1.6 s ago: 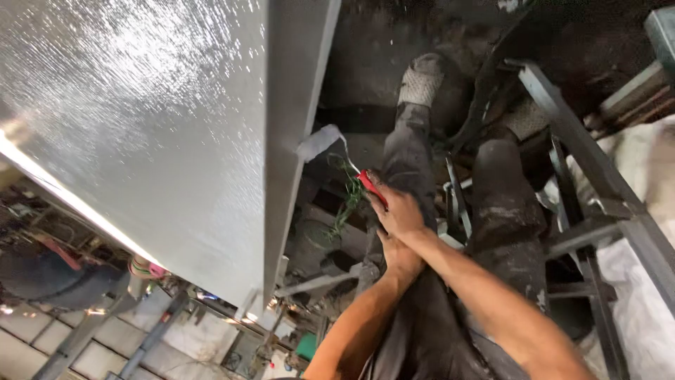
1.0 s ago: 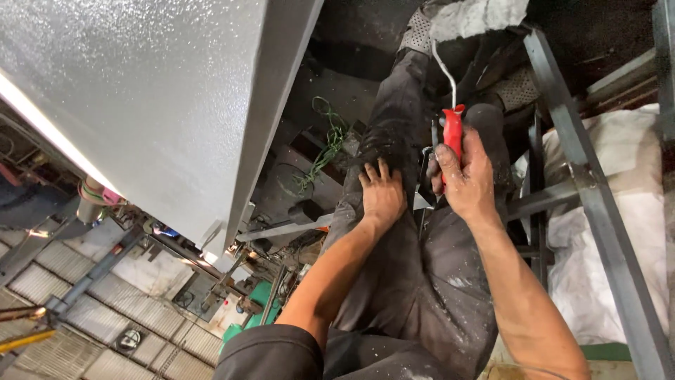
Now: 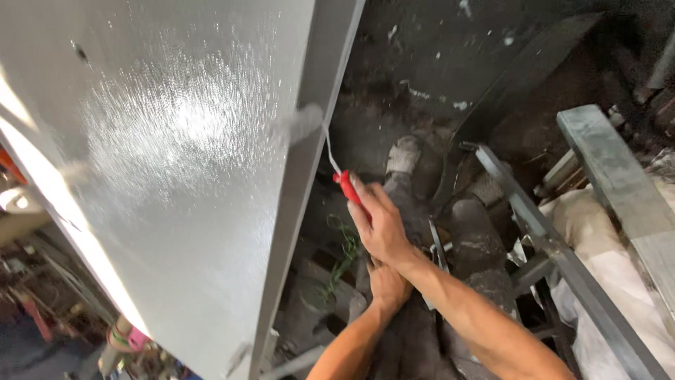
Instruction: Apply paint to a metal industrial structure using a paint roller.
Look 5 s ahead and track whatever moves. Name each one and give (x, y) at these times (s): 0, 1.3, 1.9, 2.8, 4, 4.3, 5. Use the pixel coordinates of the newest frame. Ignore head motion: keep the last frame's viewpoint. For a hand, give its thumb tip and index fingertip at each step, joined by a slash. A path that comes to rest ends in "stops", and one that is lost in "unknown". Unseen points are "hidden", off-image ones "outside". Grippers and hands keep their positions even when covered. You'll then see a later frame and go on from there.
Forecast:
small paint roller with red handle: (337, 171) outside outside outside outside outside outside
left hand: (408, 272)/(395, 250) (423, 167)/(414, 148) (450, 148)/(436, 131) (480, 147)/(457, 136) (477, 132)/(452, 123) (476, 132)/(450, 120) (467, 135)/(445, 128)
right hand: (353, 203)/(353, 174) outside outside outside outside outside outside

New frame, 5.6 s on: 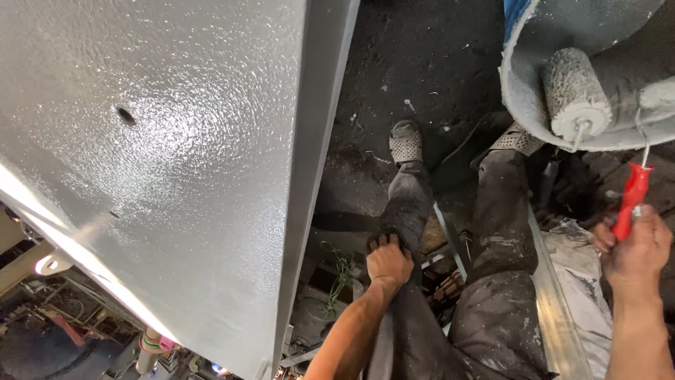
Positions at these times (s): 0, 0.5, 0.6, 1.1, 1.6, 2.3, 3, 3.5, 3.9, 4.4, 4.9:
small paint roller with red handle: (643, 165) (381, 155) (363, 132) outside (389, 54) (359, 180) outside (354, 168) (348, 181) (341, 196) (386, 44)
left hand: (404, 250)/(391, 235) (404, 249)/(389, 237) (404, 249)/(389, 241) (397, 252)/(383, 238) (397, 256)/(384, 243) (395, 254)/(379, 237) (395, 247)/(380, 234) (384, 240)/(374, 226) (393, 247)/(379, 232) (374, 226)/(367, 220) (392, 248)/(382, 240)
right hand: (634, 218)/(617, 218) (397, 199)/(402, 172) (381, 173)/(387, 144) (401, 58)/(402, 32) (396, 109)/(399, 83) (370, 209)/(371, 188) outside (364, 206)/(369, 181) unknown

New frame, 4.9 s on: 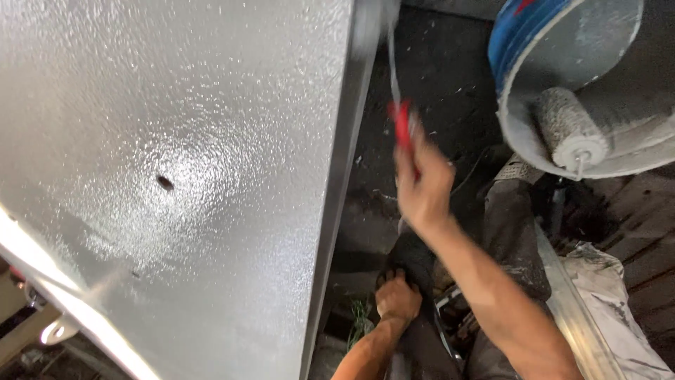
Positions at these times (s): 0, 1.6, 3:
small paint roller with red handle: (397, 100) outside hidden
blue paint bucket: (591, 76) (591, 76) outside
left hand: (414, 284)/(402, 277) (435, 165)/(431, 159) (513, 71)/(546, 70)
right hand: (399, 158)/(410, 128) outside unknown

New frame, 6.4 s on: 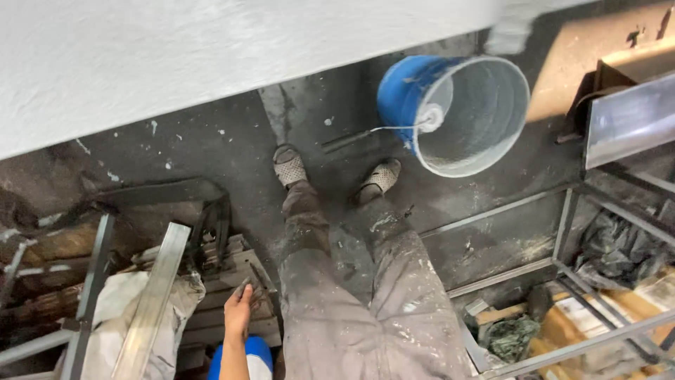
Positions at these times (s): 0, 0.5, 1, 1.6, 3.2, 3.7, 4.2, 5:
small paint roller with red handle: hidden (459, 8) (446, 66) (436, 110) (467, 194) hidden hidden (444, 193)
left hand: (250, 285)/(253, 281) (373, 228)/(374, 223) (404, 243)/(402, 245) (366, 255)/(361, 257) (319, 269)/(307, 265) (283, 269)/(271, 262) (279, 257)/(266, 250) (284, 252)/(271, 244)

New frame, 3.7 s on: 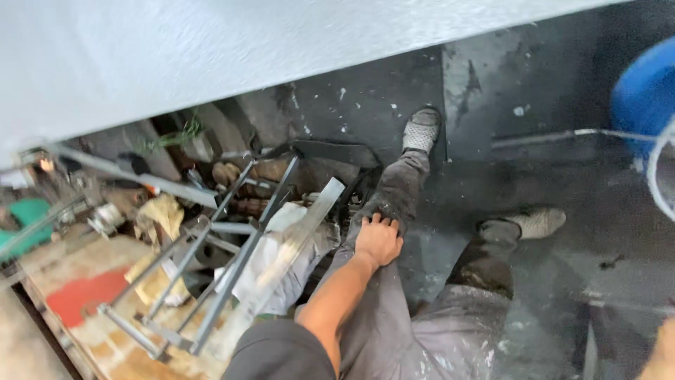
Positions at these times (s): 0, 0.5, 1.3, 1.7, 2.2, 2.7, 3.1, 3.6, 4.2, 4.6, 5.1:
small paint roller with red handle: hidden hidden outside outside (524, 60) outside (418, 82) (442, 79) (478, 75) (504, 72) (606, 57)
left hand: (400, 240)/(392, 229) (399, 226)/(390, 215) (406, 224)/(396, 211) (402, 218)/(391, 203) (396, 204)/(388, 185) (399, 203)/(388, 187) (398, 203)/(385, 186) (395, 200)/(377, 188) (380, 196)/(371, 180) (379, 202)/(369, 189) (384, 201)/(375, 181)

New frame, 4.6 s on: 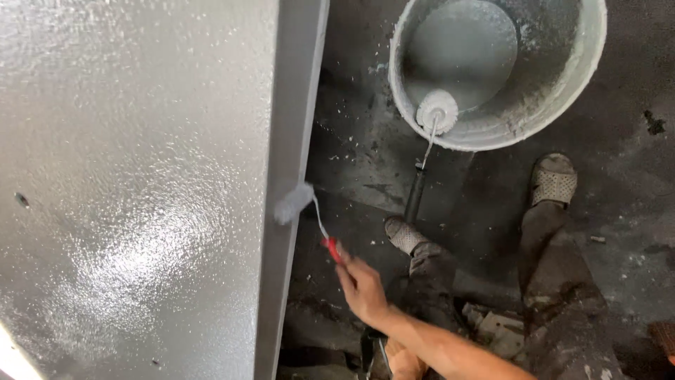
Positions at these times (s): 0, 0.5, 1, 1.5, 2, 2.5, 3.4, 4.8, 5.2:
small paint roller with red handle: (326, 235) (341, 186) (361, 123) (361, 116) (346, 215) (337, 280) outside outside (547, 67)
left hand: (420, 333)/(406, 329) (422, 327)/(403, 318) (422, 332)/(409, 332) (426, 340)/(413, 335) (422, 331)/(410, 328) (447, 359)/(432, 343) (418, 328)/(404, 321) (434, 304)/(417, 304) (521, 297)/(498, 300)
right hand: (337, 267)/(337, 241) outside (369, 160)/(369, 135) (367, 150)/(369, 132) unknown

